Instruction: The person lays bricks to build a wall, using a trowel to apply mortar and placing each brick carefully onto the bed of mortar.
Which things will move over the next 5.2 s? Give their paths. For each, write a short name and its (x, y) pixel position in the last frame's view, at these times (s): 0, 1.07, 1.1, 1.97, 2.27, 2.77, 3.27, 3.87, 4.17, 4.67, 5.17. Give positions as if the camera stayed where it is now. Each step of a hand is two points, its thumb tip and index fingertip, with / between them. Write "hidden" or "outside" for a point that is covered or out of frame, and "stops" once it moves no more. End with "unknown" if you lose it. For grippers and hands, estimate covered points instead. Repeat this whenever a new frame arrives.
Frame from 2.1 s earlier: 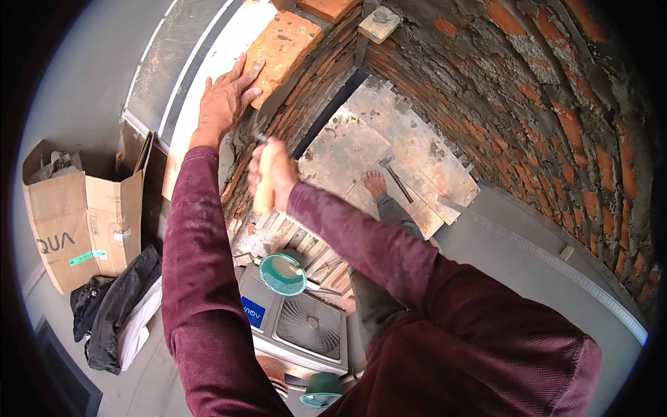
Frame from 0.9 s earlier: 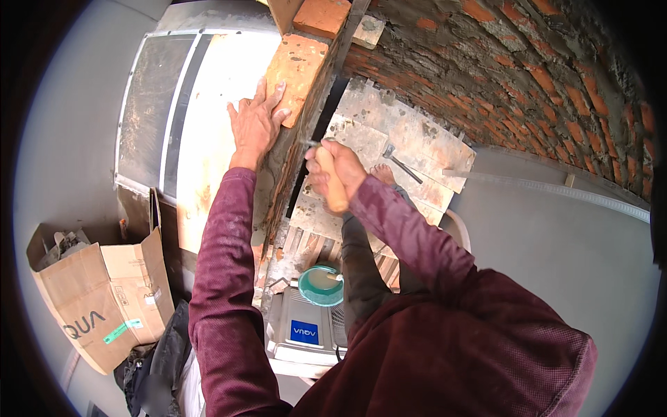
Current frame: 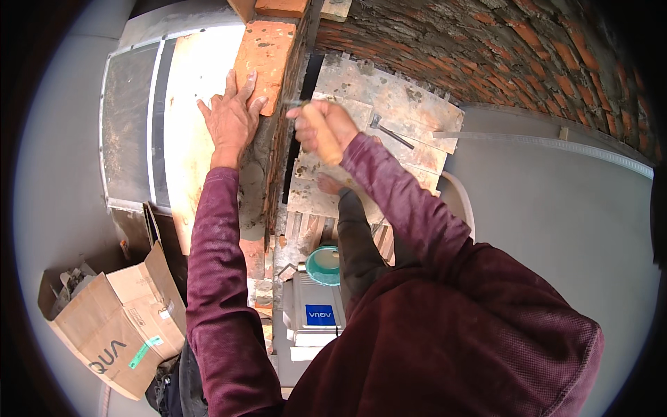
steel trowel with wooden handle: (292, 104) (370, 83) (365, 81) (303, 152) (282, 179) (301, 204) (401, 86) (399, 127) (397, 149) (393, 186) (384, 229)
orange brick with grey stain: hidden hidden hidden hidden hidden hidden (421, 249) (421, 249) (420, 250) (415, 255) (425, 308)
left hand: (263, 98)/(255, 75) (262, 101)/(250, 77) (263, 101)/(251, 77) (261, 103)/(248, 82) (259, 102)/(249, 81) (223, 141)/(199, 125) (437, 250)/(434, 253) (434, 231)/(436, 231) (419, 224)/(421, 222) (433, 250)/(431, 245) (438, 299)/(415, 278)
right hand: (312, 106)/(294, 117) (334, 66)/(340, 76) (334, 67)/(341, 76) (323, 143)/(307, 160) (302, 173)/(291, 193) (315, 192)/(311, 212) (426, 97)/(420, 81) (413, 132)/(402, 119) (413, 172)/(402, 160) (422, 199)/(416, 183) (421, 262)/(388, 239)

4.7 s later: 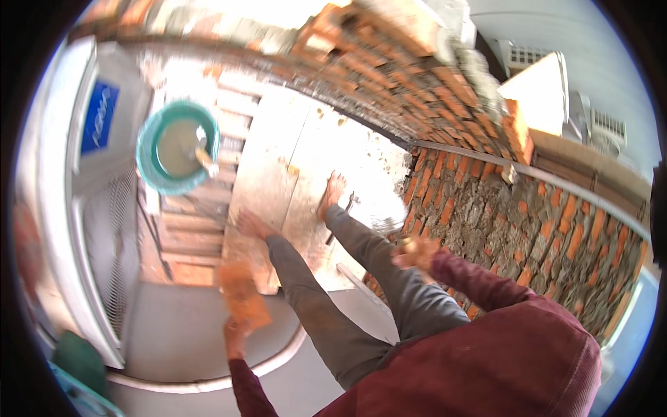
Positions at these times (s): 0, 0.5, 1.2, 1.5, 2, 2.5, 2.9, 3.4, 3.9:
steel trowel with wooden handle: (390, 223) (543, 207) (498, 224) (465, 261) (477, 252) (490, 242) (559, 200) (506, 112) (509, 110)
orange brick with grey stain: (243, 295) (568, 274) (553, 125) (517, 87) (502, 89) (493, 86) (499, 91) (506, 95) (508, 94)
left hand: (245, 318)/(243, 311) (513, 320)/(489, 278) (544, 145)/(555, 97) (493, 93)/(514, 71) (476, 87)/(498, 76) (472, 91)/(493, 75) (471, 93)/(493, 78) (471, 89)/(494, 82) (475, 94)/(494, 79)
right hand: (395, 263)/(398, 249) (541, 253)/(519, 216) (490, 235)/(484, 233) (457, 272)/(451, 275) (473, 269)/(463, 272) (488, 263)/(479, 267) (554, 203)/(545, 198) (502, 134)/(498, 132) (506, 129)/(499, 132)

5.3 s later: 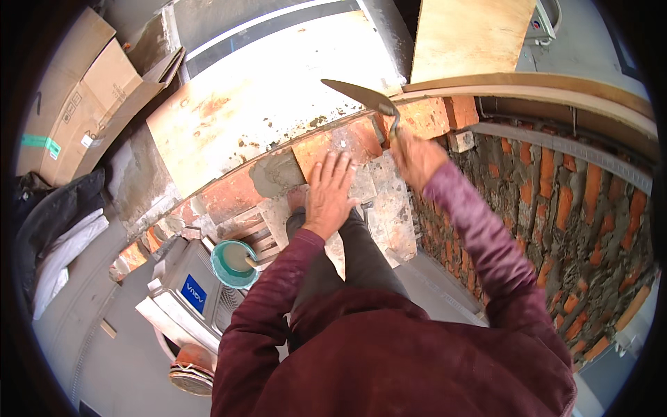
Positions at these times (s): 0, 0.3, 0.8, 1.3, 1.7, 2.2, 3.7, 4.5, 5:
steel trowel with wooden handle: (384, 107) (357, 105) (334, 112) (315, 111) (375, 101) (418, 155) (373, 165) (301, 177) (384, 202)
left hand: (360, 198)/(353, 161) (372, 196)/(360, 159) (376, 193)/(362, 160) (369, 196)/(360, 161) (346, 186)/(348, 154) (342, 181)/(342, 151) (302, 162)/(328, 152) (309, 165)/(333, 154) (248, 233)/(242, 208)
right hand: (395, 152)/(399, 145) (391, 117)/(386, 114) (387, 124)/(373, 124) (359, 99)/(345, 108) (447, 134)/(421, 122) (410, 207)/(416, 184) (342, 177)/(353, 172) (265, 199)/(278, 187) (352, 235)/(353, 224)

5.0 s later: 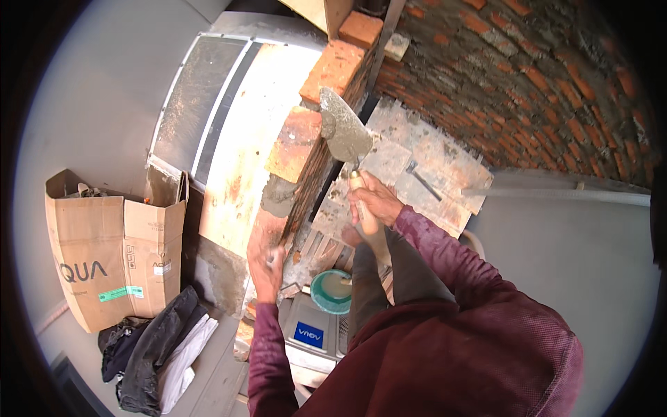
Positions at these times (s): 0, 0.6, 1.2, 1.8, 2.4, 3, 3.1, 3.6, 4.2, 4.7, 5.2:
steel trowel with wooden handle: (352, 149) (338, 111) (296, 236) (293, 227) (306, 223) (393, 93) (395, 68) (372, 56) (335, 187) (290, 221) (305, 209)
left hand: (281, 253)/(265, 238) (350, 341)/(348, 341) (333, 352)/(330, 350) (325, 353)/(323, 349) (330, 345)/(329, 343) (324, 322)/(324, 326) (326, 317)/(326, 320) (340, 305)/(341, 306) (362, 313)/(362, 312) (345, 360)/(346, 358) (335, 360)/(335, 356)
right hand: (349, 195)/(347, 186) (350, 155)/(354, 147) (301, 252)/(309, 249) (295, 246)/(302, 246) (312, 246)/(321, 243) (391, 125)/(398, 121) (391, 100)/(399, 95) (384, 66)/(387, 79) (367, 191)/(373, 197) (300, 236)/(308, 238) (310, 226)/(318, 228)

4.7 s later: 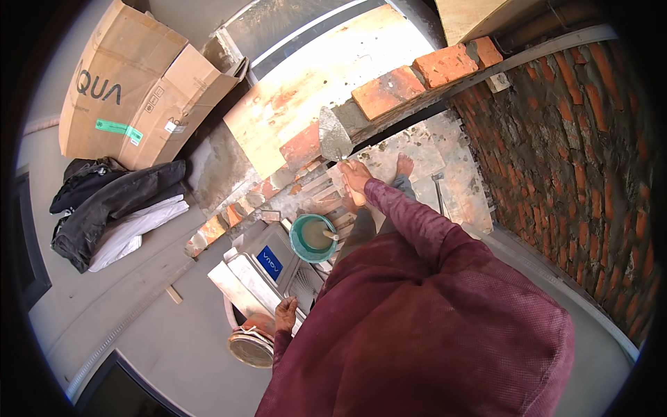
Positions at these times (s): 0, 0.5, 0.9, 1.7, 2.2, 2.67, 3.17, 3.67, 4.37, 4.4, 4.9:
steel trowel with wooden handle: (338, 148) (352, 148) (351, 145) (349, 142) (345, 147) (367, 159) (491, 81) (474, 83) stops
left hand: (296, 301)/(297, 300) (287, 296)/(288, 293) (286, 300)/(287, 297) (284, 298)/(284, 294) (288, 298)/(288, 294) (261, 234)/(268, 233) (301, 269)/(300, 271) (329, 239)/(329, 244) (329, 223)/(330, 226) (330, 224)/(331, 227) (341, 232)/(342, 234)
right hand: (338, 165)/(342, 171) (347, 164)/(351, 170) (343, 161)/(352, 162) (338, 161)/(341, 164) (339, 162)/(339, 167) (370, 187)/(371, 191) (478, 103)/(486, 101) (477, 94)/(468, 101) (488, 90)/(487, 103) (485, 90)/(483, 103) (485, 94)/(478, 103)

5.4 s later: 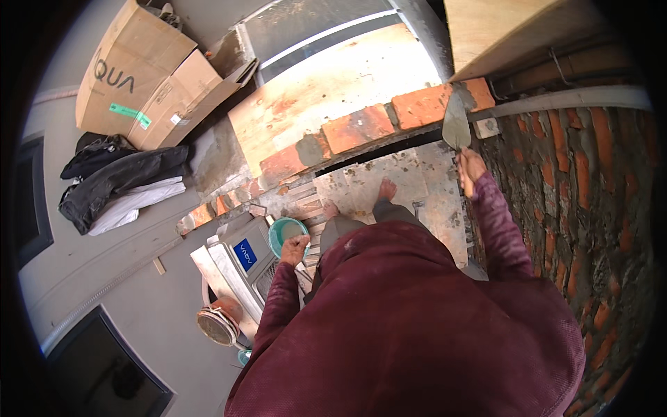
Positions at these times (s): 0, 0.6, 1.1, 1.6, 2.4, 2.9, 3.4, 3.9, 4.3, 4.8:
steel trowel with wooden handle: (456, 133) (364, 203) (340, 194) (328, 199) (349, 187) (329, 199) (335, 185) (327, 192) (431, 162) (473, 133)
left hand: (302, 239)/(303, 244) (317, 110)/(328, 112) (321, 126)/(329, 133) (313, 127)/(329, 129) (309, 128)/(326, 133) (306, 128)/(325, 131) (316, 139)/(326, 137) (305, 155)/(313, 145) (268, 165)/(273, 158) (295, 213)/(290, 202)
right hand: (463, 147)/(457, 158) (355, 228)/(361, 226) (328, 230)/(339, 223) (332, 221)/(337, 226) (331, 216)/(341, 208) (328, 225)/(332, 228) (331, 207)/(335, 213) (320, 215)/(327, 216) (410, 194)/(415, 195) (466, 154)/(466, 161)

